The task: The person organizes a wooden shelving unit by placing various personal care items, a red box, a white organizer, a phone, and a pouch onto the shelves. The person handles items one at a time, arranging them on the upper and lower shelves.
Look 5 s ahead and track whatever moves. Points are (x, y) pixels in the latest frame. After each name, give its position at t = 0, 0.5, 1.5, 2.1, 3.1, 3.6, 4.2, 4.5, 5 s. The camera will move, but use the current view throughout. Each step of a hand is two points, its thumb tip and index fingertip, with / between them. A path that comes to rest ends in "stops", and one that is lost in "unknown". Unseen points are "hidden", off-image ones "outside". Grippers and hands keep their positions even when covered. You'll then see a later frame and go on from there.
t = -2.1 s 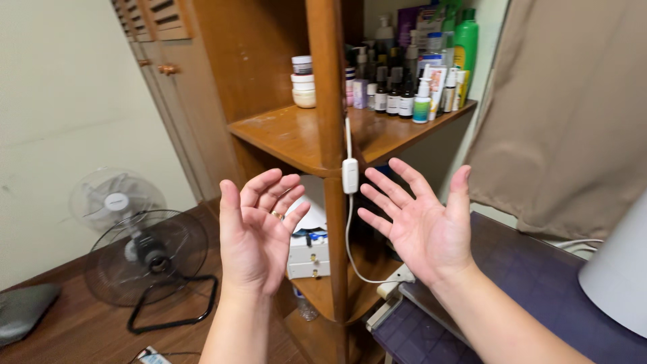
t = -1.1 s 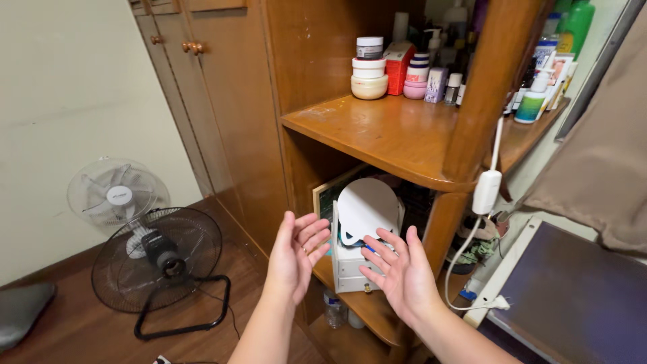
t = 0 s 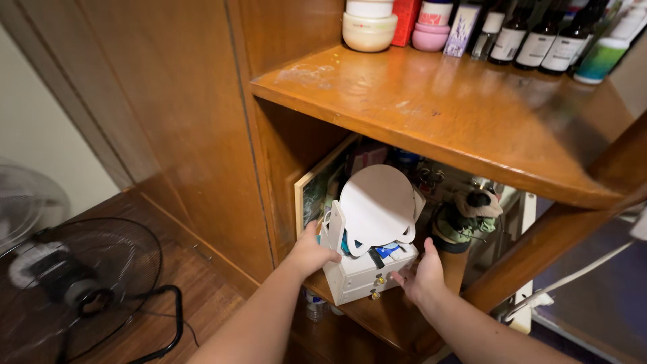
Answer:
white drawer organizer with cat-ear mirror: (371, 241) (371, 245) (339, 264) (272, 293) outside outside outside stops
left hand: (339, 258)/(314, 219) (343, 265)/(334, 219) (314, 286)/(297, 254) (234, 336)/(201, 305) outside outside outside outside outside
right hand: (429, 238)/(419, 250) (412, 239)/(402, 245) (390, 263)/(380, 259) (361, 243)/(340, 247) outside outside outside outside outside

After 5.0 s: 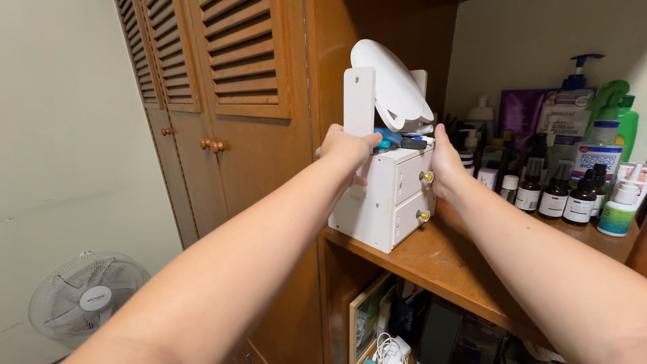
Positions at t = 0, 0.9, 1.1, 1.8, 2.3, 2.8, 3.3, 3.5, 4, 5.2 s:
left hand: (381, 138)/(350, 136) (409, 210)/(346, 173) (409, 211)/(346, 174) (408, 216)/(346, 174) (402, 218)/(348, 176) (385, 228)/(353, 180) (378, 215)/(349, 186) (369, 218)/(349, 192) (380, 238)/(365, 212) (374, 281)/(369, 258)
right hand: (439, 127)/(424, 137) (428, 169)/(425, 176) (428, 168)/(425, 176) (430, 178)/(427, 186) (468, 195)/(458, 200) (470, 233)/(476, 219) (492, 232)/(485, 222) (496, 232)/(485, 223) (483, 223)/(473, 215) (460, 270)/(461, 250)

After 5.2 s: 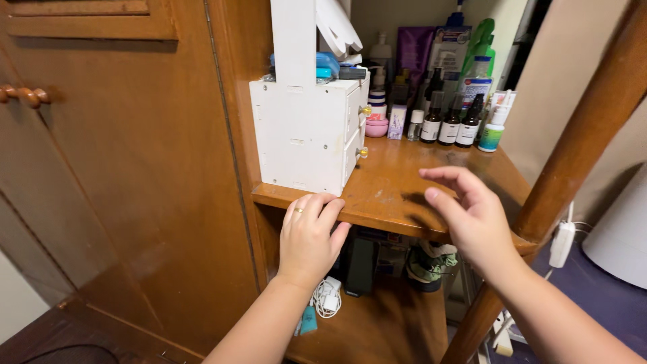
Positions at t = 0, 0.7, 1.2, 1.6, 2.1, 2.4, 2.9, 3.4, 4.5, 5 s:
left hand: (346, 225)/(340, 203) (343, 224)/(336, 203) (350, 226)/(343, 205) (327, 225)/(341, 191) (327, 232)/(342, 198) (331, 228)/(338, 201) (319, 226)/(333, 208) (328, 227)/(335, 212) (345, 300)/(344, 279) (352, 305)/(339, 282)
right hand: (431, 194)/(426, 176) (517, 257)/(498, 231) (541, 248)/(504, 229) (536, 262)/(495, 251) (507, 287)/(469, 278) (477, 300)/(449, 290) (450, 317)/(427, 306) (459, 327)/(438, 317) (390, 350)/(388, 337) (386, 304)/(379, 292)

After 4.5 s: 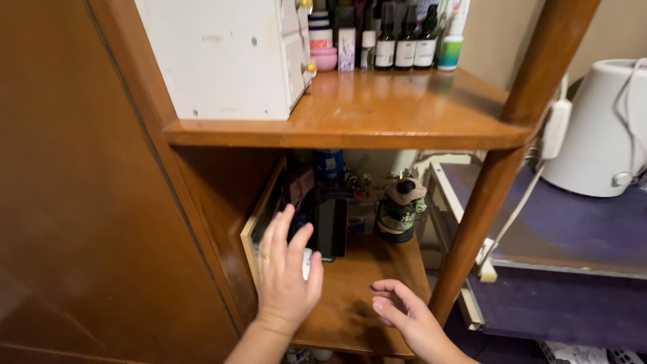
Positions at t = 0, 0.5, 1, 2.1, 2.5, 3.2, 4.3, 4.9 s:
white charger with coiled cable: (306, 263) (306, 263) (306, 263) (297, 252) (294, 248) (297, 251) (365, 273) (493, 307)
left hand: (315, 253)/(308, 225) (327, 265)/(309, 243) (331, 270)/(314, 253) (299, 265)/(284, 251) (295, 262)/(277, 247) (299, 265)/(279, 252) (318, 262)/(337, 240) (462, 278)/(488, 283)
right hand: (378, 301)/(373, 288) (365, 255)/(355, 246) (351, 251)/(346, 239) (302, 256)/(310, 233) (293, 255)/(308, 227) (294, 262)/(308, 241) (369, 279)/(374, 247) (515, 300)/(503, 272)

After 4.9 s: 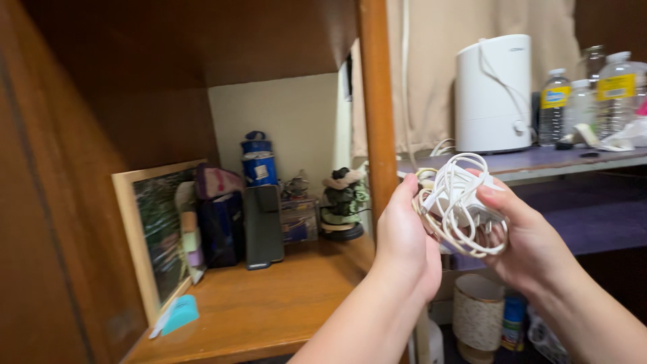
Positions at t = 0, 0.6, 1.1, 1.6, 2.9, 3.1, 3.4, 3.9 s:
white charger with coiled cable: (461, 205) (489, 217) (482, 224) (479, 225) (470, 222) stops
left hand: (406, 178)/(439, 173) (444, 194)/(466, 201) (445, 196)/(466, 201) (449, 204)/(466, 209) (185, 202)/(270, 187) (150, 229)/(231, 212) (201, 281)/(195, 266) (199, 328)/(176, 319)
right hand: (482, 186)/(458, 173) (488, 197)/(479, 207) (471, 206)/(468, 217) (473, 206)/(482, 205) (428, 194)/(361, 182) (382, 205)/(331, 197) (311, 231)/(280, 231) (210, 317)/(209, 290)

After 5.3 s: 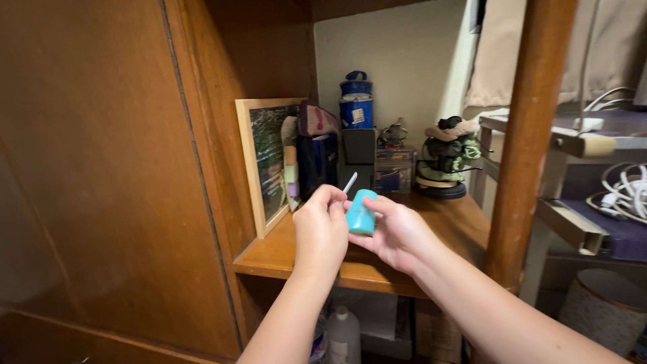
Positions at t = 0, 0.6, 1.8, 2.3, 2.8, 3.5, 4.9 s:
small teal item with white strip: (362, 212) (475, 200) outside outside outside outside hidden
left hand: (335, 202)/(343, 200) (447, 196)/(440, 198) outside (644, 209)/(645, 209) (575, 170)/(619, 181) (560, 157)/(634, 174) (356, 157)/(395, 161)
right hand: (369, 197)/(356, 197) (497, 182)/(462, 173) outside outside outside outside (569, 125)/(489, 125)

